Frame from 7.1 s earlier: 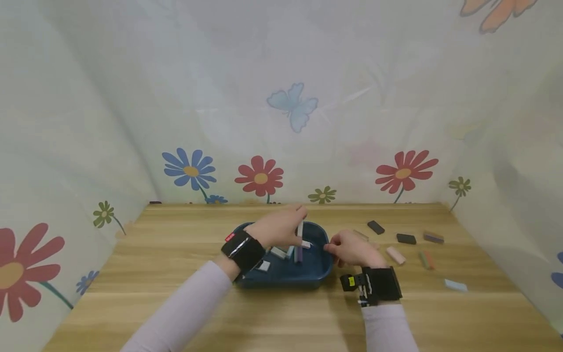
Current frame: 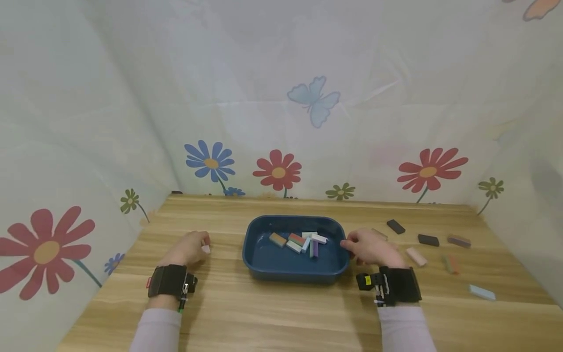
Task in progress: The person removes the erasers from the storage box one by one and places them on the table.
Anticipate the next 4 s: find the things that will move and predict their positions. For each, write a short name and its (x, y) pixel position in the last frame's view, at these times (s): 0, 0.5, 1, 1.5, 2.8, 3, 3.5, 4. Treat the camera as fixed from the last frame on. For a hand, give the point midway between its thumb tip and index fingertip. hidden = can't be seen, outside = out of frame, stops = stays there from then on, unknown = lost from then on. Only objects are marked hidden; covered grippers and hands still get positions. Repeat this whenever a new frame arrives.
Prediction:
narrow white eraser: (319, 239) (319, 239) (319, 239) (319, 239) hidden hidden (320, 230) (272, 220)
left hand: (214, 249) (223, 233) (251, 230) (291, 233) (328, 241) (330, 238) (325, 234) (281, 221)

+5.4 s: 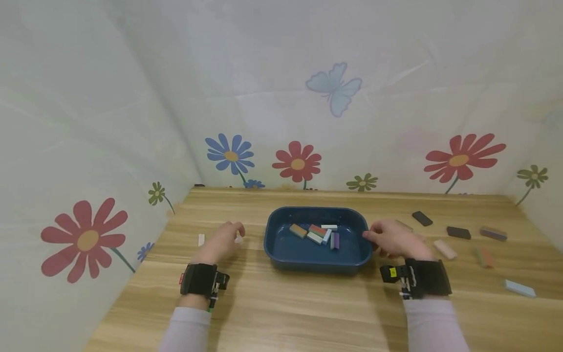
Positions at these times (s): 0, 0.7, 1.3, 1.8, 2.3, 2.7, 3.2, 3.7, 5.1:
narrow white eraser: (238, 239) (246, 244) hidden hidden (237, 250) stops
light blue eraser: (327, 235) (327, 235) (327, 235) (327, 235) (327, 235) (326, 230) (324, 224) (322, 218) (229, 224)
left hand: (248, 238) (255, 239) (269, 227) (310, 233) (337, 230) (335, 235) (333, 236) (329, 222) (237, 222)

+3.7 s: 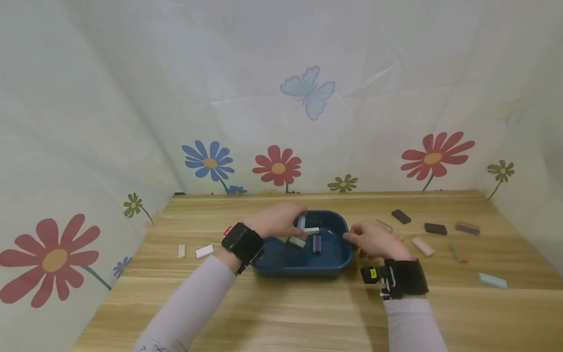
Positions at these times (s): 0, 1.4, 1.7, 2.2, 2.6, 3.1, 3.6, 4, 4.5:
light blue eraser: (302, 222) (210, 232) (208, 237) stops
left hand: (309, 225) (218, 230) (216, 235) (218, 224) (240, 215) (293, 224) (316, 234) (323, 245) (323, 248)

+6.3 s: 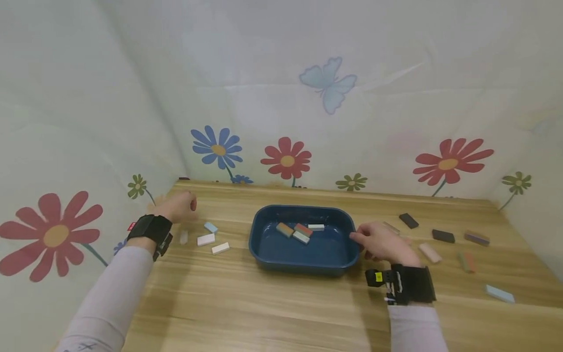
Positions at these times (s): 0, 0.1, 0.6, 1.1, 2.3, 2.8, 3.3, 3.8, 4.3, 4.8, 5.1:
orange and green eraser: (284, 230) (284, 230) (284, 230) (284, 230) (284, 230) hidden hidden hidden (292, 224) (270, 234) (296, 277)
left hand: (202, 211) (199, 213) (196, 220) (201, 214) (289, 208) (305, 227) (296, 232) (297, 233) (297, 223) (282, 237) (302, 276)

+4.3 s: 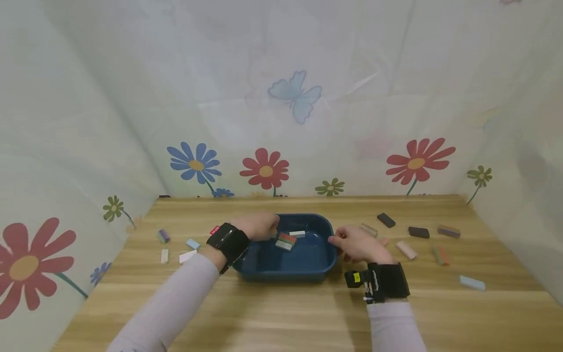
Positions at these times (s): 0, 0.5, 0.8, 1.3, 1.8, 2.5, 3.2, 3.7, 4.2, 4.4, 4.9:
orange and green eraser: (274, 232) (250, 243) (278, 285) (298, 316) (296, 323) (294, 320) stops
left hand: (277, 231) (261, 245) (282, 283) (300, 314) (298, 320) (313, 303) (292, 250) (293, 241) (296, 244) (294, 243) (291, 240)

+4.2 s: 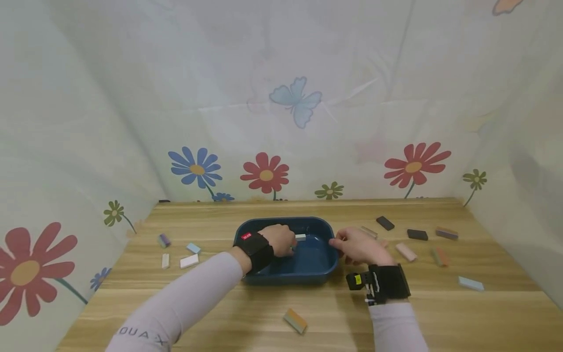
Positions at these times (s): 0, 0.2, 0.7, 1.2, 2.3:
pale green eraser: (291, 249) (291, 249) (286, 253) (279, 257) (276, 305)
left hand: (297, 247) (295, 246) (292, 243) (288, 260) (276, 304)

